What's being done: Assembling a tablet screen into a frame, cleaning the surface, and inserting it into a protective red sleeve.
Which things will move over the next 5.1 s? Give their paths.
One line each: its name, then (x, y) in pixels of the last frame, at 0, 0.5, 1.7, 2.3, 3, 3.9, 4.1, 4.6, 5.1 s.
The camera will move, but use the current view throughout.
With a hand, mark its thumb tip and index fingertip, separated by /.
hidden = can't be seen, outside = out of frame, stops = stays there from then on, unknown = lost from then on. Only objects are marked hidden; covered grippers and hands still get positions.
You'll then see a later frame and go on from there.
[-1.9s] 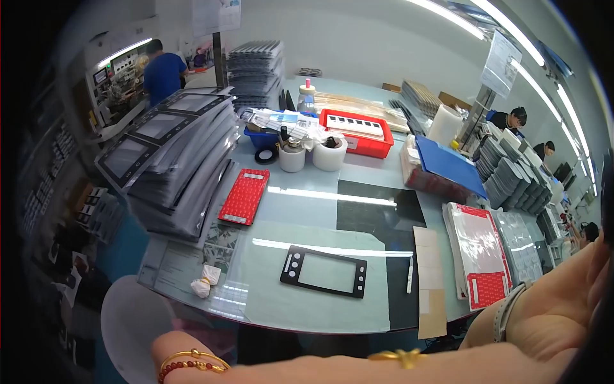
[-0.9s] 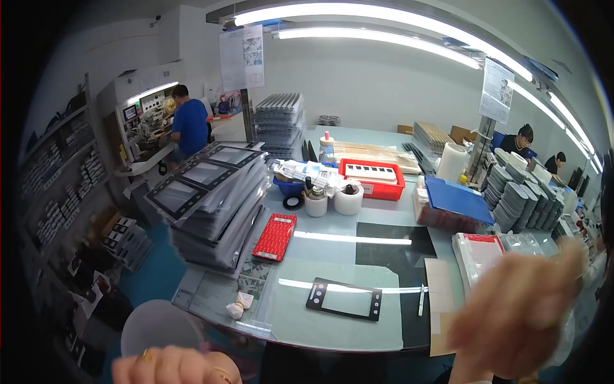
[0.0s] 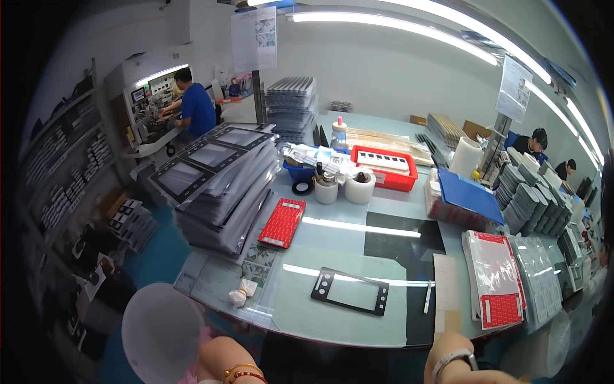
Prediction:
round black-rimmed disc with a shiny side: (302, 187) (302, 187) (289, 182) (277, 174) (280, 176) (284, 182) (285, 183) (289, 185) (293, 186)

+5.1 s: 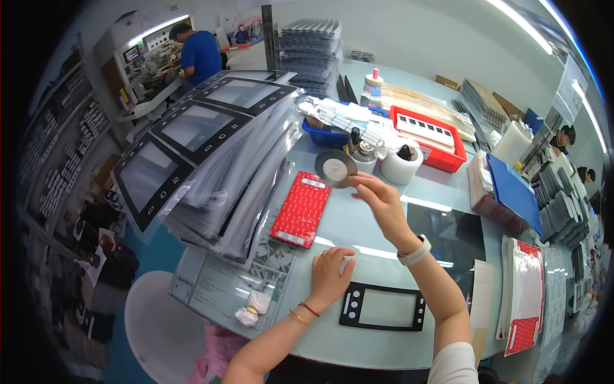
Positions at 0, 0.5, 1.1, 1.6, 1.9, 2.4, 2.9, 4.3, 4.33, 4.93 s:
long tan backing sheet: (482, 312) (482, 312) (482, 312) (482, 312) (482, 312) (482, 312) (482, 312) (479, 330) (476, 331) (473, 332)
left hand: (353, 262)/(351, 254) (354, 263)/(353, 256) (353, 264)/(352, 259) (354, 265)/(354, 263) (354, 265)/(352, 264) (350, 260)/(347, 260) (351, 265)/(345, 250) (456, 357)/(454, 357) (460, 350)/(458, 353) (455, 346)/(455, 346)
right hand: (357, 187)/(349, 178) (335, 180)/(336, 176) (365, 140)/(377, 133) (361, 129)/(362, 120) (359, 125)/(360, 118) (434, 160)/(437, 117) unknown

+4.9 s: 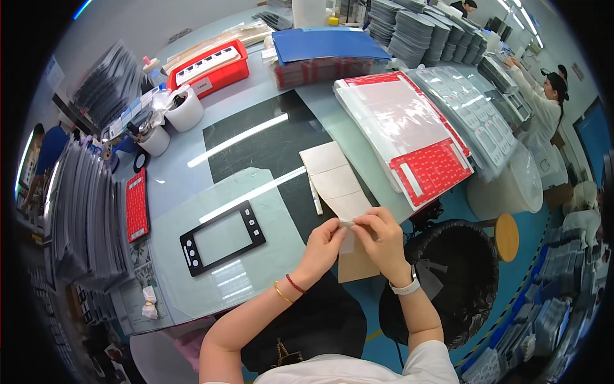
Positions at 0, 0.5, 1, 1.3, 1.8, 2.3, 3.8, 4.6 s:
long tan backing sheet: (344, 204) (353, 196) (358, 204) stops
small translucent film strip: (346, 239) (351, 225) (359, 233) (359, 233) hidden hidden hidden hidden
left hand: (344, 229)/(349, 228) (346, 212)/(341, 220) (338, 234)/(328, 240) (332, 242)/(324, 248) (330, 244)/(320, 250) (329, 248)/(319, 252) (330, 249)/(318, 252) (331, 253)/(320, 254)
right hand: (356, 228)/(359, 220) (324, 264)/(327, 261) (304, 289)/(300, 268) (291, 302)/(270, 275) (284, 272)/(294, 265) (292, 278)/(295, 270) (290, 279)/(287, 272) (300, 270)/(276, 247)

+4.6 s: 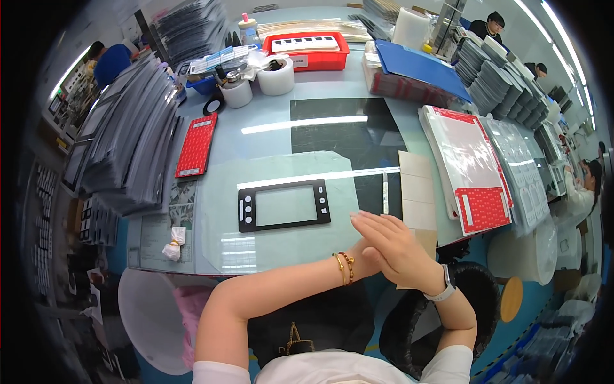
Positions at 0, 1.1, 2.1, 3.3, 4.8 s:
long tan backing sheet: (418, 216) (416, 213) (423, 213) (418, 212) (395, 198)
small translucent film strip: hidden hidden (408, 246) (422, 247) (263, 227)
black screen frame panel: (284, 205) (284, 205) (284, 205) (284, 205) (285, 222)
left hand: (379, 253)/(370, 251) (411, 239)/(407, 232) (412, 229)/(407, 220) (406, 214)/(400, 207) (267, 259)/(243, 216)
right hand: (362, 256)/(349, 228) (414, 245)/(422, 227) (420, 235)/(425, 233) (434, 247)/(438, 244) (264, 212)/(266, 209)

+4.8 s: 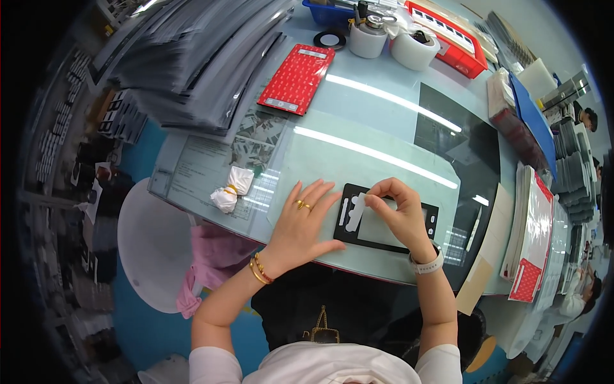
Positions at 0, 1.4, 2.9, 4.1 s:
left hand: (342, 248)/(340, 191) (337, 245)/(341, 240) (337, 245)/(340, 238) (335, 244)/(347, 234)

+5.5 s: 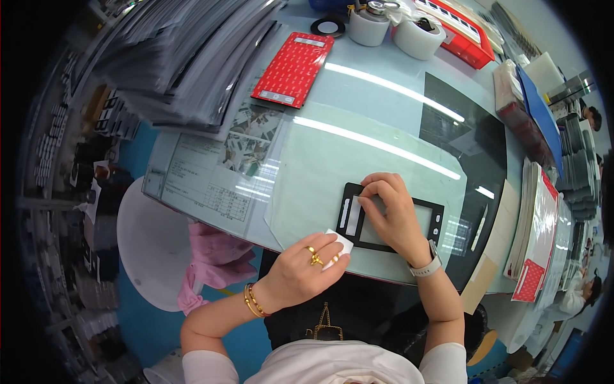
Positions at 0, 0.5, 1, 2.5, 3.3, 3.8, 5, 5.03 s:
white cloth wiper with a rubber band: (335, 250) (340, 239) (341, 227) (342, 225) (348, 207) (344, 176) (342, 196) (343, 193)
left hand: (335, 265)/(345, 257) (340, 256)/(350, 247) (339, 242)/(351, 235) (337, 233)/(349, 230) (339, 209)/(356, 208) (337, 183)/(353, 181) (334, 203)/(349, 201) (334, 201)/(349, 198)

